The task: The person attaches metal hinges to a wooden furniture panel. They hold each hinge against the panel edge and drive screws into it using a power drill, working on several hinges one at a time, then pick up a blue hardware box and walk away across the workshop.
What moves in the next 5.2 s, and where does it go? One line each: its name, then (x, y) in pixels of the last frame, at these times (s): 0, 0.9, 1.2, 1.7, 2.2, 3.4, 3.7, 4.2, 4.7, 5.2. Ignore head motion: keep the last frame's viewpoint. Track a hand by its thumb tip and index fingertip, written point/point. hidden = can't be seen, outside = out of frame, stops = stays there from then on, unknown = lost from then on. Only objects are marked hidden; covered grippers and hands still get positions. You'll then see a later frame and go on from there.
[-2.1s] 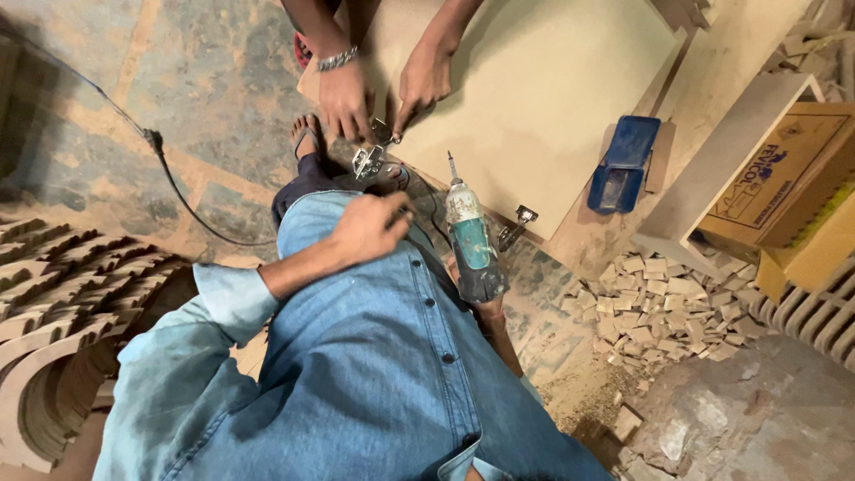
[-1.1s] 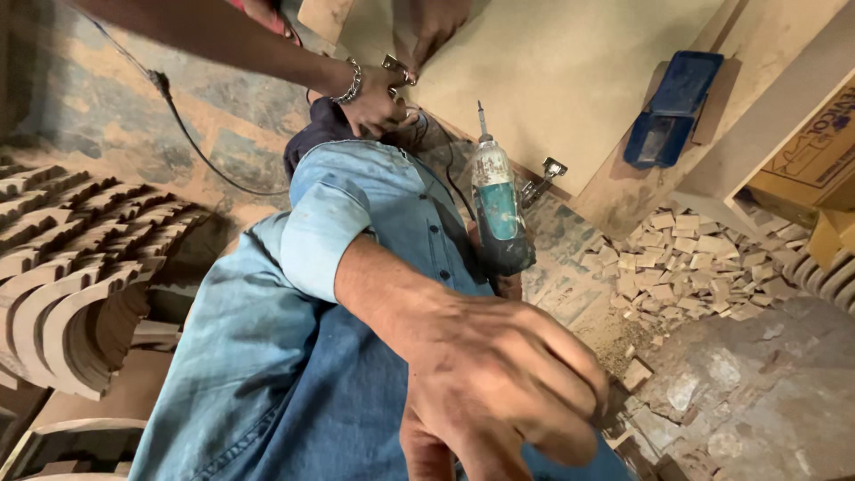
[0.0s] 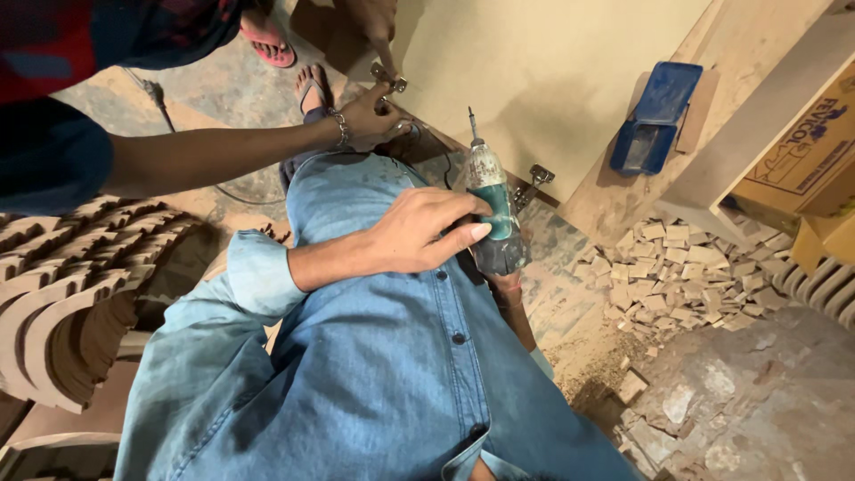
teal power drill: (492, 207) (485, 205) (478, 200) (471, 192) (467, 187) (461, 173) (462, 171) (455, 139) (443, 130) (447, 124)
left hand: (483, 232)/(484, 216) (397, 100)/(383, 93) (397, 96)/(388, 103) (400, 100)/(389, 110) (403, 105)/(394, 111) (406, 111)/(395, 120) (407, 112)/(398, 120) stops
right hand: (466, 235)/(469, 224) (468, 225)/(467, 216) (462, 223)/(459, 215) (460, 220)/(456, 207) (458, 218)/(458, 206) (451, 210)/(471, 184) (453, 209)/(487, 176) (457, 168)/(461, 157) (444, 155)/(450, 142) (446, 151)/(451, 137)

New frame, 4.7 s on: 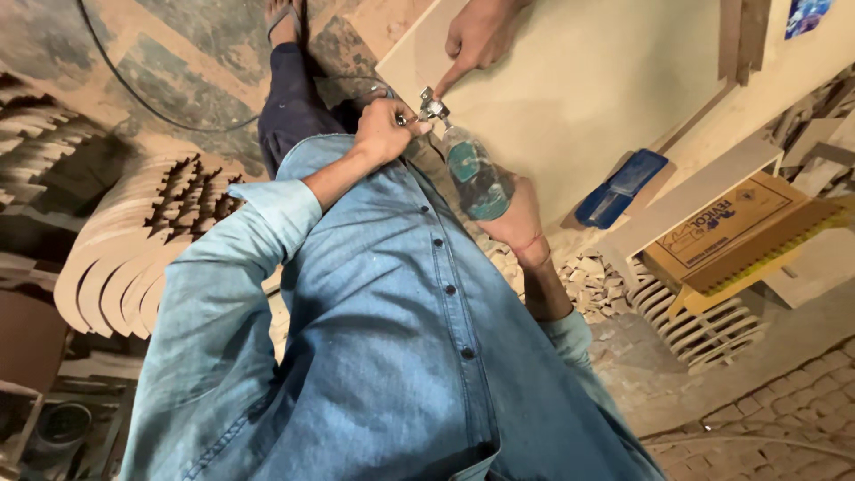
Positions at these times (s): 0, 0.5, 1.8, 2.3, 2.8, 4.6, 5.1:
teal power drill: (472, 171) (477, 166) (471, 278) (461, 281) (473, 278) (486, 279) (494, 279)
blue plastic hardware box: (621, 190) (621, 190) (621, 190) (607, 205) (594, 218) (608, 231) (576, 162)
metal cabinet hinge: (429, 107) (430, 109) (431, 126) stops
left hand: (428, 128)/(413, 126) (428, 128)/(414, 126) (507, 198)/(526, 186) unknown
right hand: (468, 195)/(475, 183) (470, 192)/(475, 177) (461, 296)/(477, 280) (448, 295)/(461, 283) (461, 290)/(476, 279) (475, 295)/(488, 281) (482, 294)/(499, 279)

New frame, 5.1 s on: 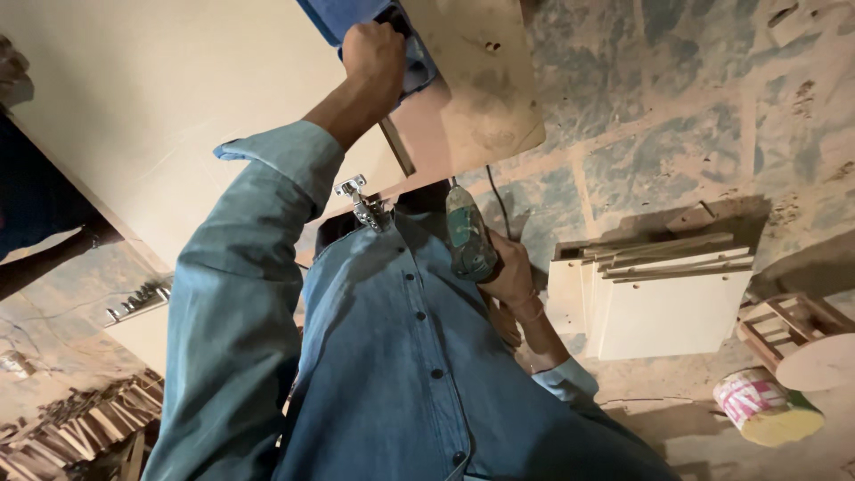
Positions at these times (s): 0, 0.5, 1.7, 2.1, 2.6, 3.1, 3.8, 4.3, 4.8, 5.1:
teal power drill: (466, 232) (465, 251) (352, 265) (310, 268) (244, 268) (219, 270) (207, 274) (228, 266) (188, 281) (111, 302)
blue plastic hardware box: (367, 24) outside stops
metal cabinet hinge: (208, 257) (208, 257) (208, 257) (208, 257) (221, 227) (224, 227) (228, 225) (229, 225) (205, 238) (217, 253)
left hand: (380, 69)/(385, 61) (388, 84)/(387, 89) (240, 219)/(254, 215) (204, 239)/(217, 242) (242, 222)/(243, 220) (240, 222)/(243, 218) (247, 225)/(250, 230) (242, 225)/(246, 222) (211, 239)/(221, 236) (98, 348)/(90, 338)
right hand: (466, 263)/(475, 223) (464, 275)/(474, 240) (377, 277)/(371, 269) (342, 277)/(332, 263) (278, 288)/(284, 276) (256, 286)/(254, 275) (243, 297)/(237, 271) (263, 290)/(254, 257) (223, 298)/(221, 281) (185, 320)/(170, 296)

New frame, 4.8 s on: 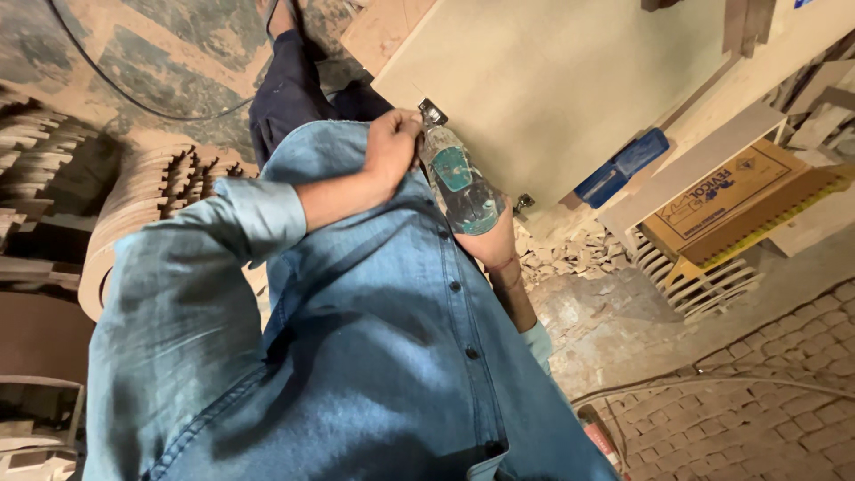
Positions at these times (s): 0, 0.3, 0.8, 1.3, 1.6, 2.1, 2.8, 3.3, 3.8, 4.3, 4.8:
teal power drill: (460, 178) (446, 145) (442, 143) (440, 139) (447, 175) (511, 272) (566, 225) (594, 227) (577, 227) stops
blue plastic hardware box: (621, 168) (621, 168) (621, 168) (621, 168) (621, 168) (621, 168) (608, 219) (549, 309) (461, 335) (382, 345) (381, 307)
metal cabinet hinge: (430, 114) (414, 129) (414, 129) (414, 129) (414, 129) (414, 129) (414, 129) (414, 129) hidden hidden hidden
left hand: (419, 111)/(425, 118) (495, 230)/(490, 210) (484, 220)/(488, 208) (482, 215)/(486, 203) (489, 267)/(499, 240) (538, 211)/(531, 201) (568, 208)/(589, 192) (498, 309)/(503, 292) (422, 338)/(418, 326) (376, 345)/(359, 347) (364, 319)/(351, 311)
right hand: (443, 206)/(451, 191) (450, 217)/(453, 182) (449, 217)/(451, 192) (453, 210)/(459, 186) (450, 236)/(458, 206) (484, 283)/(493, 272) (539, 222)/(564, 221) (559, 212)/(578, 203) (509, 369)/(514, 367) (373, 348)/(372, 351) (373, 315)/(373, 312)

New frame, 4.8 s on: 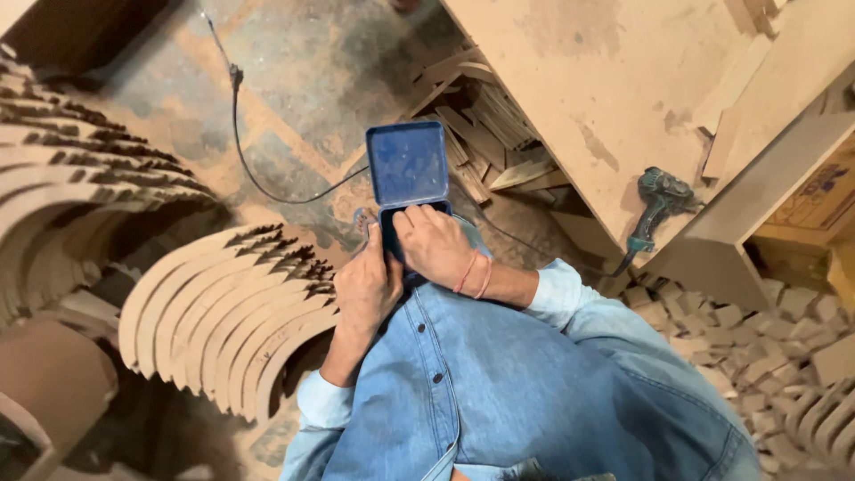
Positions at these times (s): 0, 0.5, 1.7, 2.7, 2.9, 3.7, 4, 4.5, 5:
blue plastic hardware box: (409, 184) (464, 60) outside outside outside hidden hidden hidden hidden
left hand: (390, 255)/(374, 222) (417, 148)/(413, 105) outside outside outside outside unknown
right hand: (401, 236)/(401, 225) (440, 128)/(431, 120) outside outside outside unknown

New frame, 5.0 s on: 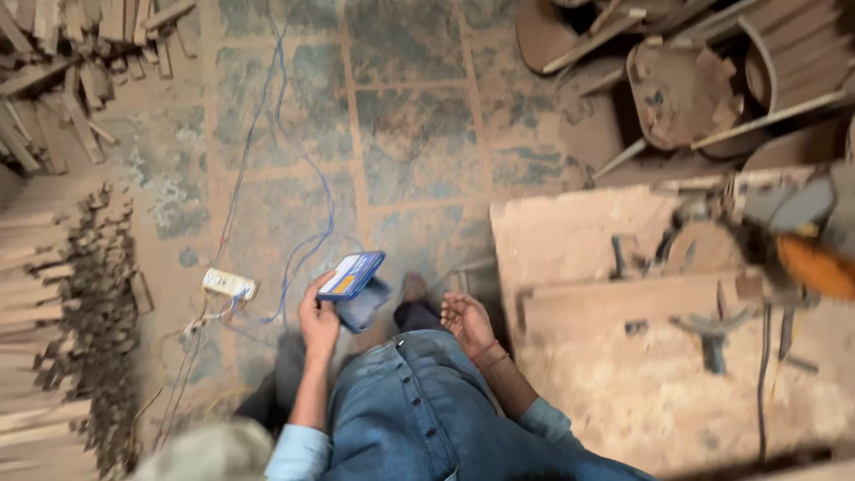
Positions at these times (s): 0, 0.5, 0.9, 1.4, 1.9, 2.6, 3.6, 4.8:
blue plastic hardware box: (355, 287) (292, 296) (265, 36) outside outside outside outside outside
left hand: (326, 295)/(330, 274) (274, 287)/(270, 297) (255, 33)/(239, 8) outside outside outside outside outside
right hand: (453, 298)/(448, 297) (430, 3)/(391, 18) outside outside outside outside outside outside

